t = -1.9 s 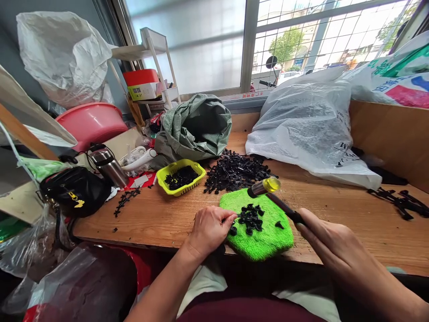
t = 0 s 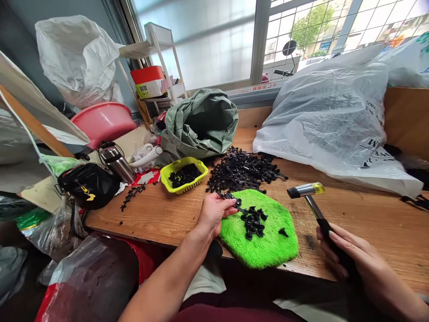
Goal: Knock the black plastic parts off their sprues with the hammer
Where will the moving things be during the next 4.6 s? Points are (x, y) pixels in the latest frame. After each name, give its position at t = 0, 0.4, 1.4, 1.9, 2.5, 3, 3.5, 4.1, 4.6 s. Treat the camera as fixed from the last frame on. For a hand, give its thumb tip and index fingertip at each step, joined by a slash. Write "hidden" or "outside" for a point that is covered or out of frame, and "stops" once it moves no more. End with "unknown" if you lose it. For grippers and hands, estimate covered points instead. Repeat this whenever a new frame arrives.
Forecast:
hammer with yellow and black head: (320, 219) (309, 224) (283, 213) (313, 215) (347, 217) (350, 219) stops
black plastic sprue: (229, 199) (227, 200) (230, 202) (133, 227) hidden hidden hidden hidden hidden
left hand: (239, 200)/(230, 199) (238, 200)/(227, 199) (236, 203)/(225, 201) (143, 234)/(134, 228) (176, 198)/(178, 201) (219, 178)/(224, 179) (191, 193)/(191, 186) (240, 223)/(256, 218) (221, 218)/(231, 223)
right hand: (330, 226)/(323, 244) (319, 234)/(309, 237) (291, 231)/(285, 237) unknown

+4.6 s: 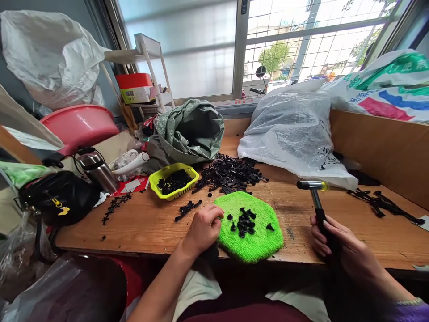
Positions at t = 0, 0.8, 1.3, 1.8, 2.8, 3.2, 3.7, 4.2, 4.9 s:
hammer with yellow and black head: (319, 211) (321, 211) (321, 211) (322, 211) (279, 210) (259, 219) (260, 221) (277, 219) (274, 224)
black plastic sprue: (188, 209) (192, 205) (189, 210) (223, 211) (225, 213) (224, 213) (223, 213) (228, 215) (227, 216)
left hand: (217, 219)/(227, 223) (188, 207)/(190, 207) (190, 207)/(195, 207) (227, 213)/(220, 210) (229, 214)/(222, 212) (229, 214)/(222, 212) (226, 213)/(220, 208) (234, 216)/(225, 206) (237, 214)/(224, 209)
right hand: (322, 219)/(314, 224) (321, 222)/(314, 223) (324, 217)/(314, 224) (321, 219)/(314, 225) (280, 226)/(280, 229) (272, 225)/(275, 233) (269, 228)/(269, 235) (285, 229)/(276, 231) (287, 235)/(272, 230)

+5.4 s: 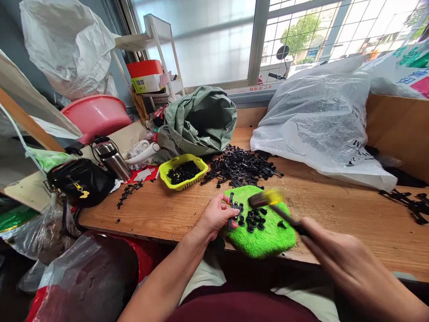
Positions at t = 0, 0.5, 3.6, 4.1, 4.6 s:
hammer with yellow and black head: (290, 221) (289, 228) hidden hidden (313, 230)
black plastic sprue: (234, 210) (233, 212) (235, 194) (238, 205) (239, 206)
left hand: (245, 212)/(230, 206) (239, 210)/(228, 206) (242, 197)/(232, 192) (243, 206)/(236, 199) (249, 207)/(234, 203)
right hand: (301, 241)/(287, 234) (305, 239)/(293, 242) unknown

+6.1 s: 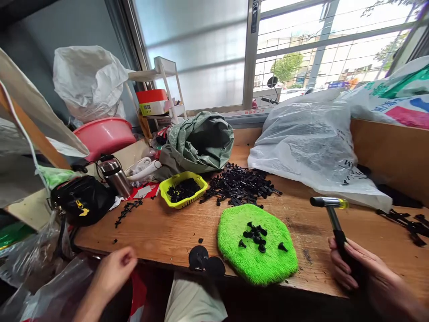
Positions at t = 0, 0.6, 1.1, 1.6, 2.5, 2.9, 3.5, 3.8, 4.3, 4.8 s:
hammer with yellow and black head: (338, 232) (345, 232) stops
black plastic sprue: hidden hidden hidden (221, 214) (229, 211) (233, 210) (233, 210) (233, 210) (231, 209) (233, 214)
left hand: (143, 257)/(135, 270) (218, 187)/(221, 190) unknown
right hand: (344, 237)/(333, 248) (351, 244)/(339, 249) (350, 239)/(337, 247) (347, 248)/(335, 247) (349, 250)/(338, 249) (348, 248)/(339, 248) (349, 250)/(338, 248) stops

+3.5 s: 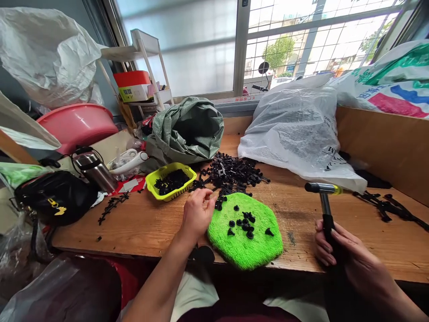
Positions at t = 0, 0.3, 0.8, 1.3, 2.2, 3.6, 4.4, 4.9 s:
hammer with yellow and black head: (327, 215) (327, 214) (327, 216) (328, 216) (326, 215) (262, 211) (270, 213) (284, 224)
black plastic sprue: (220, 202) (220, 202) (219, 200) (221, 204) (231, 205) (226, 208) (227, 209) (224, 214)
left hand: (214, 201)/(218, 201) (231, 227)/(227, 233) (221, 202)/(219, 205) (222, 207)/(220, 201) (232, 203)/(235, 201) (233, 204)/(234, 204) (234, 205)/(226, 204) (231, 212)/(223, 207)
right hand: (330, 231)/(320, 229) (329, 231)/(320, 230) (330, 231)/(320, 230) (332, 232)/(320, 230) (328, 229)/(320, 230) (269, 217)/(274, 223) (275, 223)/(277, 231) (291, 237)/(283, 239)

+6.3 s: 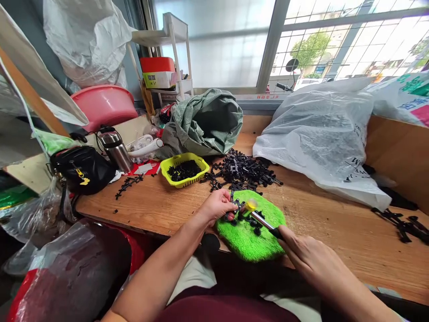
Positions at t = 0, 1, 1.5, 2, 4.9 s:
hammer with yellow and black head: (270, 228) (287, 231) (281, 230) (264, 227) (323, 225)
black plastic sprue: (237, 208) (225, 235) (225, 234) (226, 232) (240, 199)
left hand: (244, 207)/(230, 200) (228, 219)/(232, 218) (228, 219)/(231, 219) (228, 220)/(231, 221) (251, 204)/(241, 197)
right hand: (281, 237)/(279, 244) (297, 248)/(291, 254) (292, 242)/(283, 246) (279, 235)/(278, 244) (323, 236)/(316, 240)

